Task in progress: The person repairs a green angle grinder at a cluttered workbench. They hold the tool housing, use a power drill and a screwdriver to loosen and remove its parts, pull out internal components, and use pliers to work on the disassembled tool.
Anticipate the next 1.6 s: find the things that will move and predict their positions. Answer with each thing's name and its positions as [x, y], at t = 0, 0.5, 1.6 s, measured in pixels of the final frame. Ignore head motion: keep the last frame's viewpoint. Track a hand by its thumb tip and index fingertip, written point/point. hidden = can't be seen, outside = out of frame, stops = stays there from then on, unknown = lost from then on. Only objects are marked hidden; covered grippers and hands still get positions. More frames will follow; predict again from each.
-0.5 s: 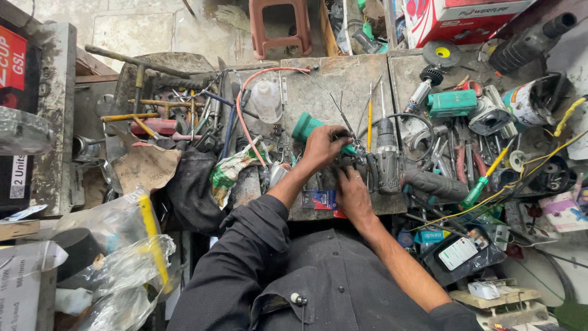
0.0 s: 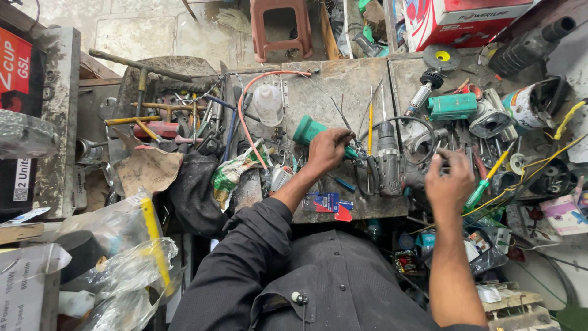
right hand: [436, 159]/[439, 153] [428, 157]/[447, 156] [427, 135]/[412, 131]

